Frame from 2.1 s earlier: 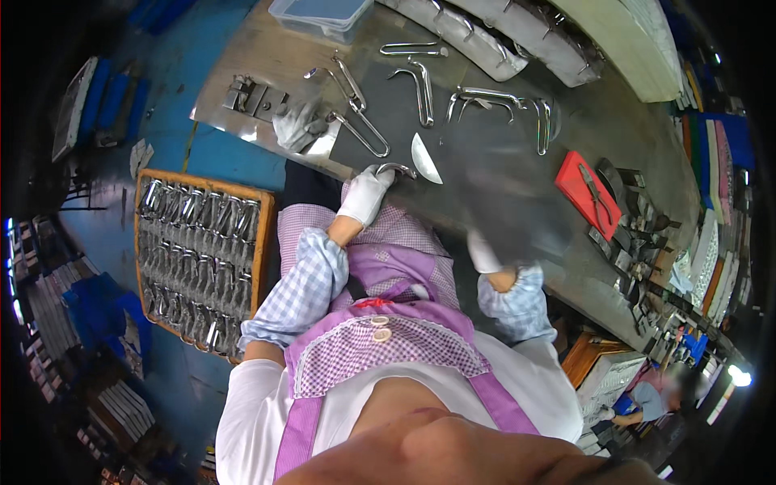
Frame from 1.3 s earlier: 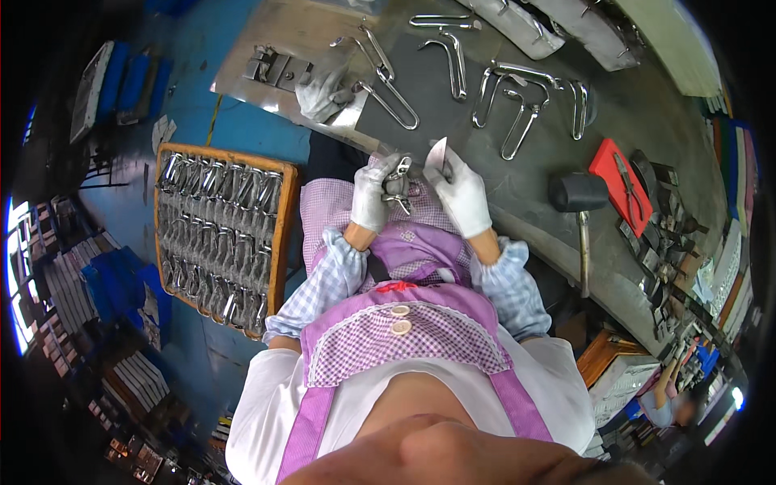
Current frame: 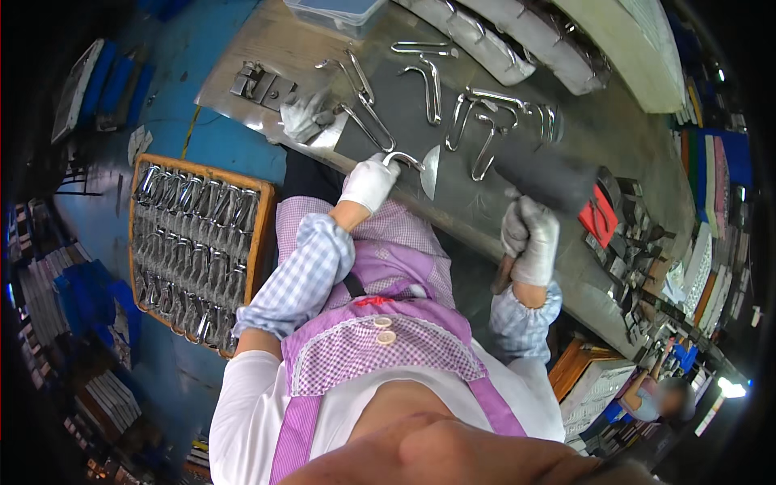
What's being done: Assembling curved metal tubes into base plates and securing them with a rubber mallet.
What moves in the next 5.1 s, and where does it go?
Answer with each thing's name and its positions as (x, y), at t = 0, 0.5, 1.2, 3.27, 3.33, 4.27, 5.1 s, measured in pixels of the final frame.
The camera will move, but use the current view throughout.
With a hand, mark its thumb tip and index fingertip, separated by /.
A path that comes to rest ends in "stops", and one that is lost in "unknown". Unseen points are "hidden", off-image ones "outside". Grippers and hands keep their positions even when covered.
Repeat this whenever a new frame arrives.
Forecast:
black rubber mallet: (540, 184) (548, 208) stops
half-moon metal plate: (429, 172) (429, 172) (397, 191) (425, 185) (419, 199) (430, 155) (437, 157)
curved chrome speculum: (400, 160) (404, 180) (376, 213) (383, 204) (385, 211) (224, 269) (140, 240)
left hand: (388, 170)/(387, 166) (406, 191)/(399, 182) (379, 192)/(388, 193) (385, 187)/(391, 186) (376, 187)/(390, 193) (204, 246)/(225, 249) (158, 225)/(154, 223)
right hand: (530, 208)/(517, 200) (550, 228)/(559, 226) (396, 205)/(401, 170) (416, 198)/(432, 170) (414, 205)/(427, 176) (431, 161)/(442, 142) (436, 165)/(447, 147)

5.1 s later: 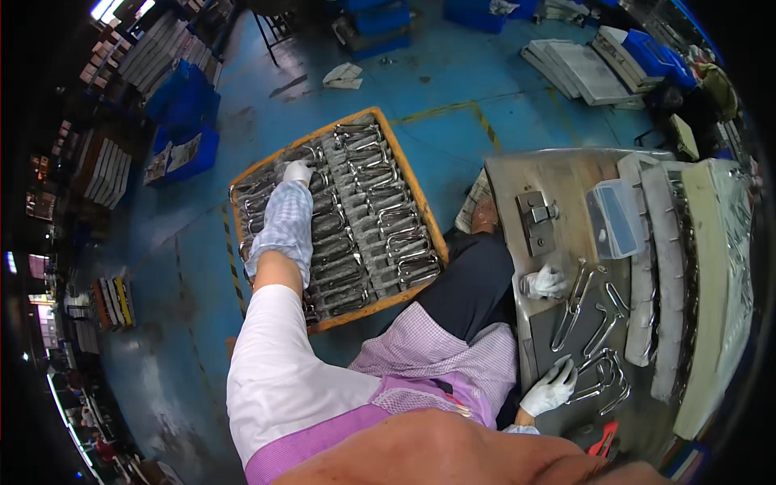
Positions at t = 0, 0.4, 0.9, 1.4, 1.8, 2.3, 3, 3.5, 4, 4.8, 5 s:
black rubber mallet: (580, 438) (580, 438) (580, 438) (580, 438) (581, 439) (594, 410) (585, 449) (585, 449) (585, 449) (612, 414) (574, 396)
half-moon metal plate: (560, 364) (561, 357) (545, 371) (552, 369) (556, 367) (556, 367) (556, 367) (544, 376) (549, 374) (575, 399) (575, 399)
curved chrome speculum: (565, 325) (565, 325) (561, 316) (566, 301) (553, 318) (554, 336) (534, 367) (507, 368) (524, 367) (545, 339) (546, 342)
left hand: (329, 168)/(326, 162) (312, 165)/(311, 155) (553, 323)/(554, 310) (567, 319)/(566, 303) (557, 324)/(560, 304) (551, 347)/(555, 331) (535, 381)/(543, 366) (523, 362)/(533, 360) (544, 355)/(539, 360) (545, 345)/(534, 334) (543, 350)/(532, 337)
right hand: (562, 373)/(576, 367) (564, 365)/(578, 358) (552, 334)/(575, 330) (559, 360)/(578, 350) (572, 457)/(595, 452) (583, 421)/(579, 420) (559, 392)/(575, 392) (538, 385)/(560, 368) (542, 386)/(562, 367) (592, 416)/(595, 406) (563, 404)/(565, 404)

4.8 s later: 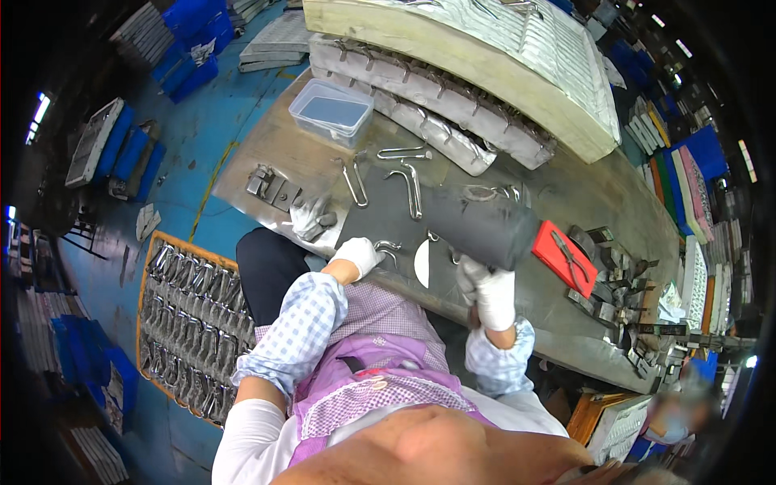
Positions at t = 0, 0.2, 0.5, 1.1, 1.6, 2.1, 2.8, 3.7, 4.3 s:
black rubber mallet: (481, 236) (450, 258) (515, 256) (518, 264) stops
half-moon metal plate: (422, 263) (422, 263) (422, 263) (394, 273) (378, 284) (405, 240) (412, 232) (396, 229) (404, 241)
curved chrome speculum: (384, 249) (389, 248) (392, 271) (371, 290) (368, 305) (250, 306) (150, 312) hidden hidden
left hand: (381, 254)/(368, 256) (385, 258)/(370, 259) (388, 278)/(377, 269) (370, 280)/(377, 274) (366, 294)/(374, 284) (238, 290)/(253, 309) (150, 324)/(152, 316) (175, 248)/(181, 245) (205, 180)/(211, 171)
right hand: (457, 261)/(452, 250) (445, 274)/(450, 272) (510, 278)/(517, 268) (390, 286)/(394, 258) (382, 301)/(377, 265) (408, 242)/(413, 224) (413, 240)/(416, 223) (409, 248)/(403, 237) (452, 236)/(475, 218)

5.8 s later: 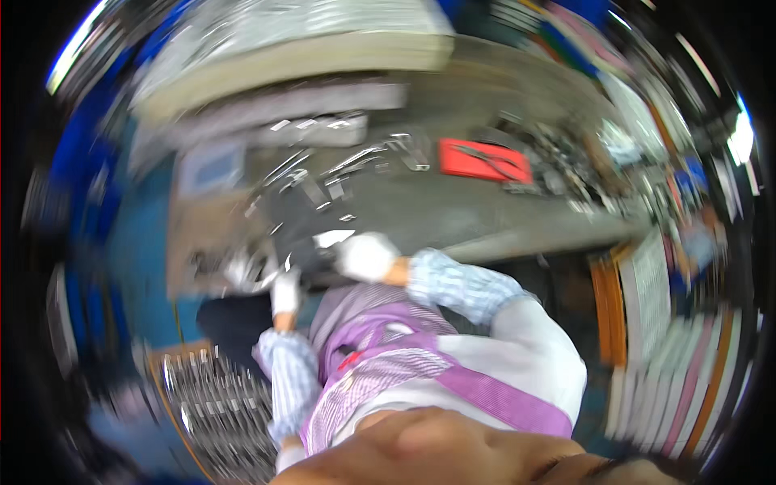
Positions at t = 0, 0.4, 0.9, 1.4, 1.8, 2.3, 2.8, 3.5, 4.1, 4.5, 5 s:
black rubber mallet: (303, 246) (404, 186) (404, 186) (404, 186) (408, 186) (414, 172) (343, 238) (418, 195) stops
half-moon metal plate: (333, 238) (333, 238) (309, 277) (311, 287) (340, 247) (340, 247) (337, 251) (334, 256) (318, 276) (312, 246) (316, 240)
curved chrome speculum: (286, 264) (313, 275) (316, 300) (319, 306) (296, 276) (316, 240) (312, 259) (322, 288) (328, 301) (251, 340) (184, 445)
left hand: (302, 283)/(298, 279) (319, 284)/(312, 280) (306, 293)/(305, 282) (297, 284)/(309, 289) (298, 279)/(282, 271) (303, 246)/(312, 265) (314, 260)/(305, 276) (304, 272)/(316, 271) (307, 280)/(316, 283) (221, 332)/(236, 333) (186, 449)/(184, 451)
right hand: (341, 274)/(340, 259) (349, 238)/(343, 225) (314, 286)/(302, 259) (316, 289)/(300, 266) (428, 204)/(436, 177) (422, 188)/(424, 180) (358, 253)/(358, 237) (339, 270)/(333, 248) (321, 287)/(307, 262) (311, 244)/(299, 221) (315, 240)/(309, 227)

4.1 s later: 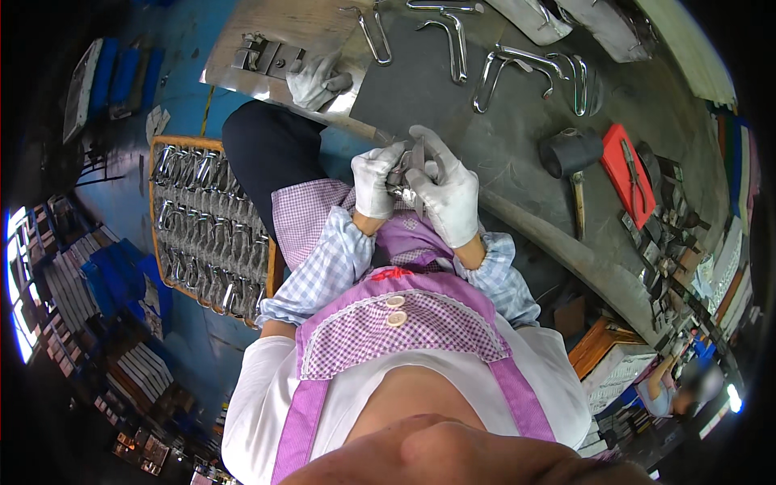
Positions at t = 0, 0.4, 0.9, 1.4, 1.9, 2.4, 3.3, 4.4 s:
black rubber mallet: (572, 164) (572, 164) (572, 164) (572, 164) (572, 164) (572, 164) (531, 112) (560, 152)
half-moon metal plate: (417, 159) (430, 113) (436, 107) (439, 112) (424, 102) (423, 117) (419, 113) (402, 139)
curved chrome speculum: (399, 179) (263, 182) (151, 229) (154, 243) hidden hidden hidden hidden
curved chrome speculum: (487, 80) (487, 80) (487, 80) (487, 80) (487, 80) (490, 76) (382, 109) (383, 166)
left hand: (398, 148)/(405, 157) (246, 155)/(267, 161) (150, 234)/(147, 235) (154, 244)/(149, 239) (173, 151)/(173, 136) (425, 117)/(438, 112) (379, 116)/(378, 113) (381, 150)/(389, 143)
right hand: (412, 174)/(416, 133) (432, 112)/(440, 77) (438, 109)/(442, 90) (441, 116)/(443, 98) (441, 118)/(441, 94) (473, 110)/(484, 112) (520, 140)/(504, 142) (402, 162)/(409, 120)

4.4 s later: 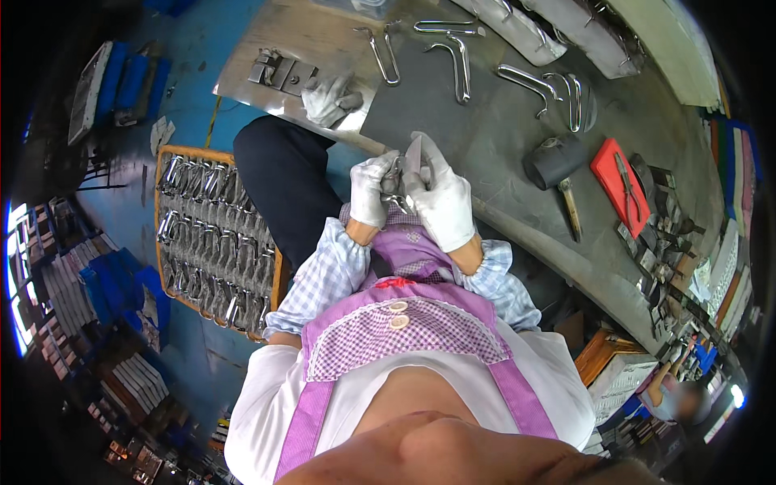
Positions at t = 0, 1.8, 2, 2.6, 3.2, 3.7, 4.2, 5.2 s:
black rubber mallet: (559, 171) (559, 171) (559, 171) (559, 171) (559, 171) (542, 145) (564, 174) (564, 175)
half-moon metal plate: (413, 158) (471, 150) (458, 154) (422, 175) (454, 152) (454, 153) (454, 153) (406, 180)
curved chrome speculum: (394, 183) (440, 167) (416, 174) (405, 199) (404, 166) (414, 130) (428, 150) (395, 199)
left hand: (392, 167)/(399, 161) (436, 173)/(429, 172) (416, 170)/(419, 162) (404, 174)/(412, 183) (413, 145)/(420, 155) (415, 143)/(405, 128) (429, 152)/(433, 157) (388, 172)/(397, 177)
right hand: (413, 178)/(420, 139) (488, 158)/(508, 142) (448, 167)/(465, 143) (419, 194)/(420, 154) (460, 161)/(474, 134) (525, 163)/(522, 163) (574, 200)/(581, 196) (405, 193)/(407, 152)

